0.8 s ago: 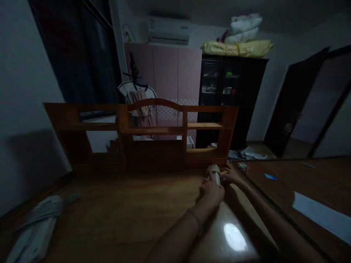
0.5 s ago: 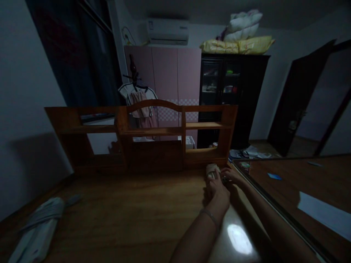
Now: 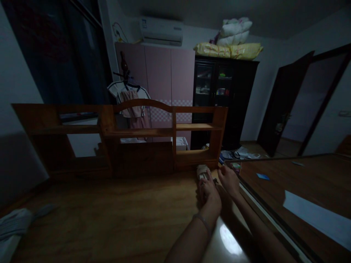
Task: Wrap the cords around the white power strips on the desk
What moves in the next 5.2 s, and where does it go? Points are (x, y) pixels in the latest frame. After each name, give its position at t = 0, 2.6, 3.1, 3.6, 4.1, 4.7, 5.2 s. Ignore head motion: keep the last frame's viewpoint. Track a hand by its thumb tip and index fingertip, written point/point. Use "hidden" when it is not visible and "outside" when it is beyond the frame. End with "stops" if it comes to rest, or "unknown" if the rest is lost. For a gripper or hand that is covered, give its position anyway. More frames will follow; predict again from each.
white power strip with gray-white cord: (11, 234) (22, 228) (136, 187) (151, 184) (149, 190) (154, 191) (148, 184)
left hand: (208, 186)/(206, 169) (50, 224)/(14, 210) (136, 197)/(151, 174) (146, 196)/(159, 178) (151, 198)/(150, 176) (152, 203)/(153, 180) (150, 193)/(141, 172)
right hand: (220, 171)/(220, 172) outside (156, 194)/(157, 191) (158, 190)/(158, 189) (164, 185)/(165, 187) (173, 178)/(174, 185) (176, 180)/(177, 181)

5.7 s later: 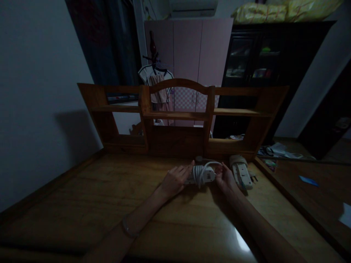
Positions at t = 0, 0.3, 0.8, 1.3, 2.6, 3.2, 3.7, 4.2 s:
white power strip with gray-white cord: (195, 175) (187, 168) (182, 163) (187, 164) (188, 165) (199, 180) (181, 160) (197, 175)
left hand: (186, 181)/(194, 163) (186, 176)/(183, 157) (184, 171)/(177, 156) (189, 174)/(176, 153) (189, 174)/(180, 154) (193, 190)/(196, 166) (185, 168)/(174, 153) (194, 186)/(189, 160)
right hand: (220, 161)/(223, 167) (218, 159)/(219, 167) (197, 177)/(194, 177) (206, 166)/(202, 164) (204, 164)/(193, 168) (212, 161)/(211, 161) (199, 173)/(197, 172) (209, 164)/(205, 162)

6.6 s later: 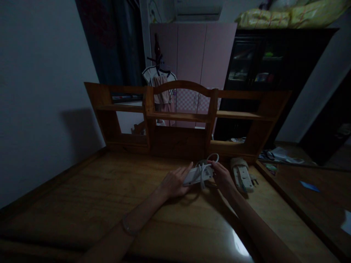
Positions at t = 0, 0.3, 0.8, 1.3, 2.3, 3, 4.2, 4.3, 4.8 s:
white power strip with gray-white cord: (196, 176) (180, 162) (178, 159) (189, 164) (183, 160) (185, 162) (180, 162) stops
left hand: (193, 186)/(193, 163) (184, 167)/(177, 154) (182, 166)/(172, 154) (191, 176)/(184, 157) (186, 168)/(176, 155) (188, 171)/(180, 156) (184, 167)/(176, 155) stops

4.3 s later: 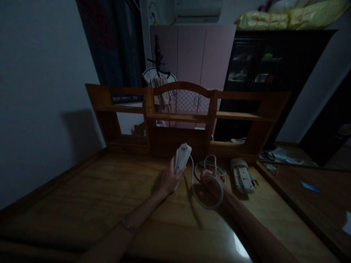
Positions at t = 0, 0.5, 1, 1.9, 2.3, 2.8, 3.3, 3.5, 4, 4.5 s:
white power strip with gray-white cord: (180, 163) (181, 163) (181, 163) (180, 163) (179, 162) (174, 166) (174, 166) (173, 167) (186, 166) (202, 218)
left hand: (184, 168)/(176, 156) (185, 168)/(177, 156) (184, 167)/(177, 156) (184, 167)/(177, 157) (183, 166)/(175, 157) (177, 162)/(173, 159) (180, 164)/(171, 157) (179, 163)/(172, 158) (189, 175)/(181, 158) (209, 220)/(214, 201)
right hand: (205, 179)/(204, 178) (204, 180)/(206, 182) (204, 174)/(202, 175) (212, 164)/(213, 174) (209, 166)/(209, 171) (199, 176)/(194, 181) (201, 172)/(195, 172) (216, 162)/(208, 160) (201, 174)/(198, 169) (197, 180)/(204, 161)

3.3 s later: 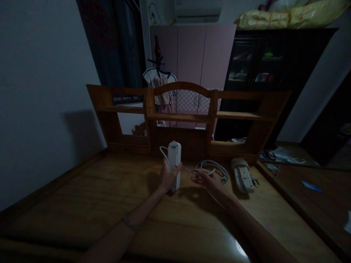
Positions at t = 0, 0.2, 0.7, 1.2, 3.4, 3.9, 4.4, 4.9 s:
white power strip with gray-white cord: (174, 166) (174, 166) (187, 165) (203, 217) (198, 221) (196, 197) (191, 221) outside
left hand: (181, 163)/(172, 156) (179, 163)/(173, 157) (189, 175)/(182, 158) (210, 218)/(215, 200) (197, 224)/(204, 219) (203, 197)/(205, 191) (196, 220)/(206, 199) (164, 230)/(194, 237)
right hand: (202, 171)/(195, 171) (216, 162)/(208, 159) (202, 173)/(199, 168) (198, 180)/(205, 161) (207, 176)/(201, 167) (205, 169)/(202, 167) (196, 171)/(191, 167) (179, 179)/(178, 174)

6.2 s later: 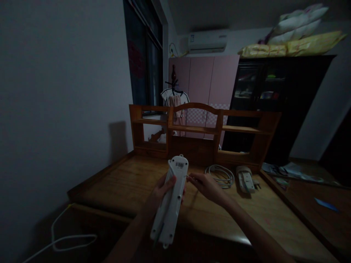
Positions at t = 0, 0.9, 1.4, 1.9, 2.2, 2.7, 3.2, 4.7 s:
white power strip with gray-white cord: (171, 202) (183, 167) (188, 162) (186, 169) (190, 174) (201, 192) (188, 174) (188, 173)
left hand: (177, 176)/(184, 175) (189, 159)/(185, 153) (191, 165)/(188, 154) (189, 171)/(197, 163) (193, 178)/(199, 172) (203, 201)/(209, 190) (192, 164)/(192, 163) (194, 168)/(193, 167)
right hand: (190, 179)/(189, 183) (202, 172)/(200, 171) (201, 172)/(199, 168) (199, 175)/(202, 177) (200, 177)/(206, 180) (205, 170)/(214, 179) (201, 172)/(204, 176) (206, 170)/(209, 173)

